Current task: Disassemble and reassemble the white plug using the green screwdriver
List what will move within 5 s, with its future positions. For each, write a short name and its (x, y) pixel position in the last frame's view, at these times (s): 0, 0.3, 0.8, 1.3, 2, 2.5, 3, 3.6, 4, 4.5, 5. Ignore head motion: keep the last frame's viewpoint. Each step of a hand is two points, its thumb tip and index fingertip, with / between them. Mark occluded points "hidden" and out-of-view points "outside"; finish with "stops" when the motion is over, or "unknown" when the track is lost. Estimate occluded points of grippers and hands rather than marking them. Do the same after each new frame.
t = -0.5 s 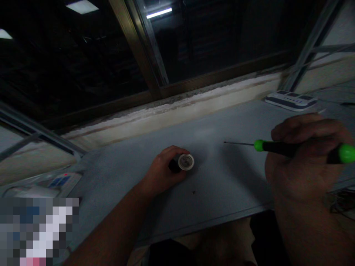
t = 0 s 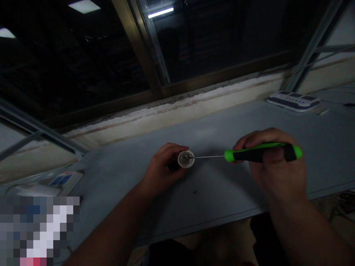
green and black screwdriver: (244, 155) (237, 157) (235, 159) (229, 167) (228, 167) (230, 162) (256, 144) (247, 123) (235, 130) stops
white round plug socket: (186, 159) (186, 159) (187, 160) (185, 157) (185, 154) (186, 155) (187, 156) (191, 163) (194, 166) (195, 167) (196, 168)
left hand: (185, 166)/(189, 151) (184, 166)/(188, 151) (186, 167)/(189, 152) (184, 165)/(188, 150) (185, 164)/(186, 148) (186, 164)/(187, 147) (185, 164)/(189, 152) (190, 169)/(195, 156) (192, 171)/(190, 167) (189, 168)/(192, 167) (189, 169)/(194, 168)
right hand: (272, 153)/(249, 147) (254, 155)/(243, 151) (239, 157)/(237, 154) (229, 180)/(226, 170) (232, 187)/(231, 173) (238, 180)/(240, 168) (261, 152)/(283, 128) (255, 136)/(271, 134) (245, 138)/(259, 133) stops

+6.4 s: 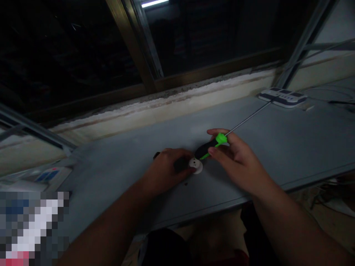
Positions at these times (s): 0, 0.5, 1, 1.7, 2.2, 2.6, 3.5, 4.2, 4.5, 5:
green and black screwdriver: (224, 137) (206, 148) (202, 149) (203, 147) (213, 141) (210, 144) (213, 145) (214, 143) (204, 149) (210, 146)
left hand: (195, 169)/(195, 161) (198, 170)/(197, 162) (198, 171)/(197, 165) (200, 172)/(196, 167) stops
right hand: (209, 150)/(208, 134) (196, 162)/(195, 149) (195, 164)/(191, 151) (196, 162)/(193, 152) (201, 155)/(202, 148) (199, 159)/(200, 152) (200, 160)/(199, 152) (202, 157)/(201, 149) (197, 164)/(193, 156) (199, 160)/(198, 152)

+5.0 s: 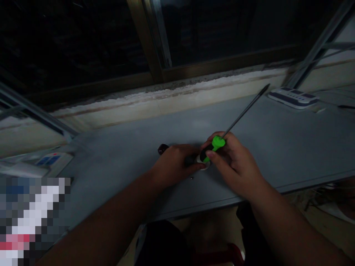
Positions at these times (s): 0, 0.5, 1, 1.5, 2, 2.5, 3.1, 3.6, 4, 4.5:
green and black screwdriver: (221, 140) (244, 123) (231, 134) (224, 140) (222, 143) stops
white round plug socket: (202, 163) (203, 160) (202, 156) (200, 156) (198, 155) stops
black two-pin plug: (163, 149) (163, 149) (163, 149) (163, 149) (163, 149) (168, 150) (174, 152) (176, 144) (192, 147) (193, 149)
left hand: (206, 167)/(202, 158) (204, 167)/(205, 155) (201, 164)/(204, 155) (196, 165)/(207, 154) (196, 170)/(202, 152) (166, 160)/(176, 147) (177, 147)/(186, 137) (176, 137)/(182, 140) (193, 155)/(190, 149) (195, 160)/(192, 153)
right hand: (207, 153)/(207, 145) (228, 136)/(230, 125) (226, 143)/(230, 132) (222, 148)/(223, 140) (222, 149)/(221, 143) (221, 147)/(222, 144) (194, 179)/(189, 182) (199, 163)/(197, 162) (192, 163)/(195, 147) (192, 164)/(195, 155)

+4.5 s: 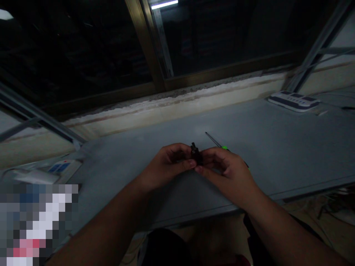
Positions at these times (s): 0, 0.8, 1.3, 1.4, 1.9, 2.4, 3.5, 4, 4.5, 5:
green and black screwdriver: (226, 149) (226, 149) (225, 151) (225, 150) (240, 135) (224, 148) (214, 151) (213, 153) (213, 156) (210, 159)
black two-pin plug: (196, 154) (194, 154) (178, 147) (177, 147) (178, 145) (180, 144) (169, 135) stops
left hand: (198, 165)/(195, 158) (199, 165)/(193, 155) (188, 151)/(186, 143) (186, 149)/(185, 142) (177, 143)/(181, 138) (181, 143)/(182, 137) (179, 142)/(169, 134) (177, 142)/(170, 132) (177, 142)/(171, 127) (177, 142)/(171, 128)
right hand: (195, 169)/(198, 160) (199, 167)/(195, 154) (224, 157)/(225, 152) (227, 154)/(227, 151) (249, 138)/(248, 133) (230, 145)/(229, 146) (219, 156)/(217, 152) (218, 161)/(218, 156) (217, 163)/(214, 164) (210, 159)/(213, 172)

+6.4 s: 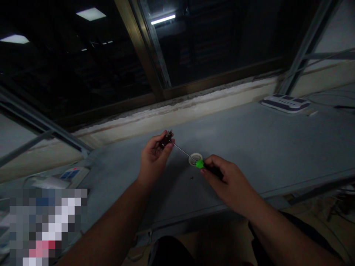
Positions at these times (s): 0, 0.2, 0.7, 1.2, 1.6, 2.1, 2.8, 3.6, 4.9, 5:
green and black screwdriver: (200, 164) (201, 163) (199, 165) (213, 144) (245, 137) (253, 142) (245, 148) (219, 155) (197, 172) (196, 172)
black two-pin plug: (165, 140) (166, 140) (172, 150) (161, 143) (184, 160) (178, 171) (201, 187) stops
left hand: (173, 147)/(167, 137) (174, 147)/(168, 136) (181, 153)/(179, 145) (160, 139)/(166, 137) (185, 171)/(182, 157) (194, 179)/(179, 169) (209, 200)/(197, 188) (205, 197)/(207, 192) (209, 205)/(207, 192) (209, 205)/(207, 192)
right hand: (202, 170)/(204, 174) (205, 170)/(204, 172) (201, 170)/(202, 169) (222, 153)/(222, 141) (271, 130)/(270, 118) (271, 127)/(283, 116) (255, 137)/(290, 113) (216, 148)/(234, 122) (205, 148)/(205, 139) (208, 142)/(197, 138)

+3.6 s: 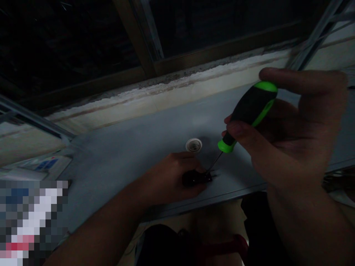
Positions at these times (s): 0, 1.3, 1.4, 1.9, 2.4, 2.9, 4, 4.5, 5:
green and black screwdriver: (232, 137) (203, 165) (200, 164) (195, 162) (211, 155) (241, 143) (193, 142) (186, 139) (182, 131)
black two-pin plug: (198, 178) (200, 177) (199, 177) (199, 178) (199, 178) (199, 178) (176, 148) (176, 144) (174, 139)
left hand: (204, 188)/(206, 183) (208, 197)/(205, 182) (208, 197)/(205, 182) (207, 197)/(205, 183) (208, 197)/(205, 182) (206, 194)/(204, 180) (185, 158)/(183, 143) (184, 152)/(180, 140) (181, 145)/(173, 134)

